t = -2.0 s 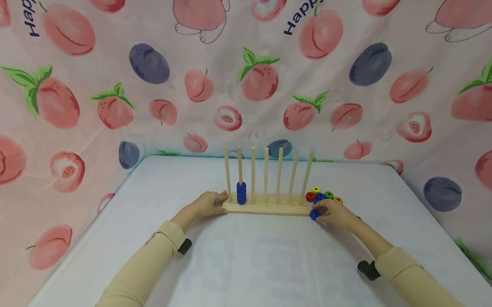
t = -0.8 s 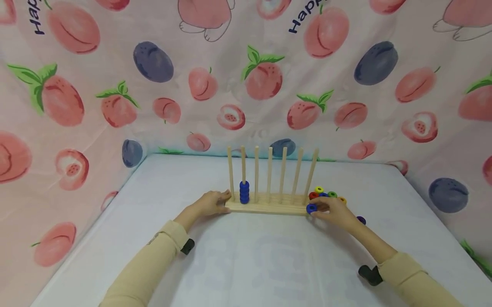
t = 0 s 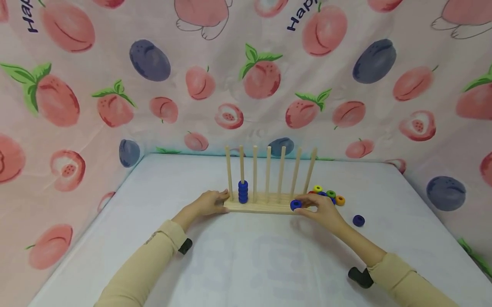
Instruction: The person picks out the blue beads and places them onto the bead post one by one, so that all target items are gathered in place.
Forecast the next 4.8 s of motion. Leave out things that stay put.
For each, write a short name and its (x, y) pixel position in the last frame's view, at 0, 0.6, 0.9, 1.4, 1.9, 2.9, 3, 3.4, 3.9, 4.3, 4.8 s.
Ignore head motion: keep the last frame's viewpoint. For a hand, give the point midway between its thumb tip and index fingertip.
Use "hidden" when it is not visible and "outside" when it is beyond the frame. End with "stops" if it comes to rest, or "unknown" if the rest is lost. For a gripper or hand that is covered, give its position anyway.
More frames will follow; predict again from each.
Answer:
blue wooden bead: (296, 205) (288, 203) (280, 201) (266, 191) (255, 185) (243, 166) (243, 164) (242, 157) (243, 148) (242, 144) (240, 142)
right hand: (295, 204) (288, 202) (280, 201) (266, 192) (257, 185) (244, 166) (244, 165) (242, 157) (245, 148) (244, 145) (240, 143)

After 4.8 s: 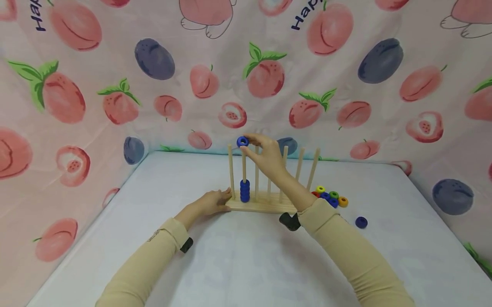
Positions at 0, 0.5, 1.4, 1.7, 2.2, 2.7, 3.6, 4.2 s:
blue wooden bead: (243, 142) (242, 142) (244, 177) stops
right hand: (243, 142) (242, 142) (242, 141) (242, 142) (243, 144) (243, 148) (270, 171) (302, 186)

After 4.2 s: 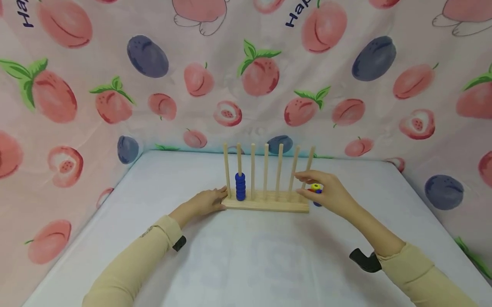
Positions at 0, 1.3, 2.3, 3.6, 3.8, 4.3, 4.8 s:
right hand: (297, 184) (325, 186) (328, 196) (329, 206) (330, 207) (329, 204) (323, 201)

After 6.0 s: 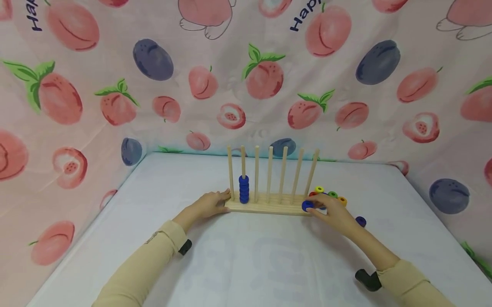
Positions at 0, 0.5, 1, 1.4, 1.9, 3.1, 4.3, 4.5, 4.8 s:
blue wooden bead: (307, 206) (300, 203) (290, 198) (282, 194) (274, 192) (269, 190) (250, 169) (249, 167) (248, 162)
right hand: (306, 205) (299, 203) (289, 199) (281, 194) (273, 193) (268, 191) (251, 169) (250, 167) (249, 163)

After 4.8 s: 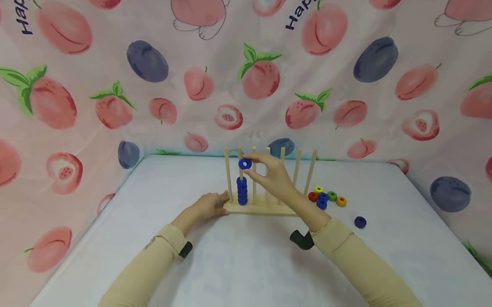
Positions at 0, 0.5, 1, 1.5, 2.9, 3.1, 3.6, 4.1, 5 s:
blue wooden bead: (244, 164) (244, 154) (243, 149) (242, 146) (240, 145) (241, 175) stops
right hand: (246, 165) (245, 156) (243, 150) (242, 146) (238, 144) (238, 144) (239, 147) (249, 152) (283, 177)

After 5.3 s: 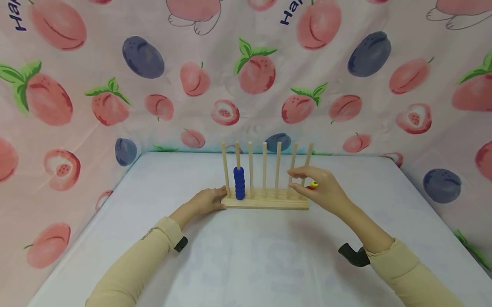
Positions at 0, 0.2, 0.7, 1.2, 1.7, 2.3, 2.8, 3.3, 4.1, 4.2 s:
right hand: (290, 180) (300, 186) (310, 192) (315, 192) (317, 192) (319, 196) stops

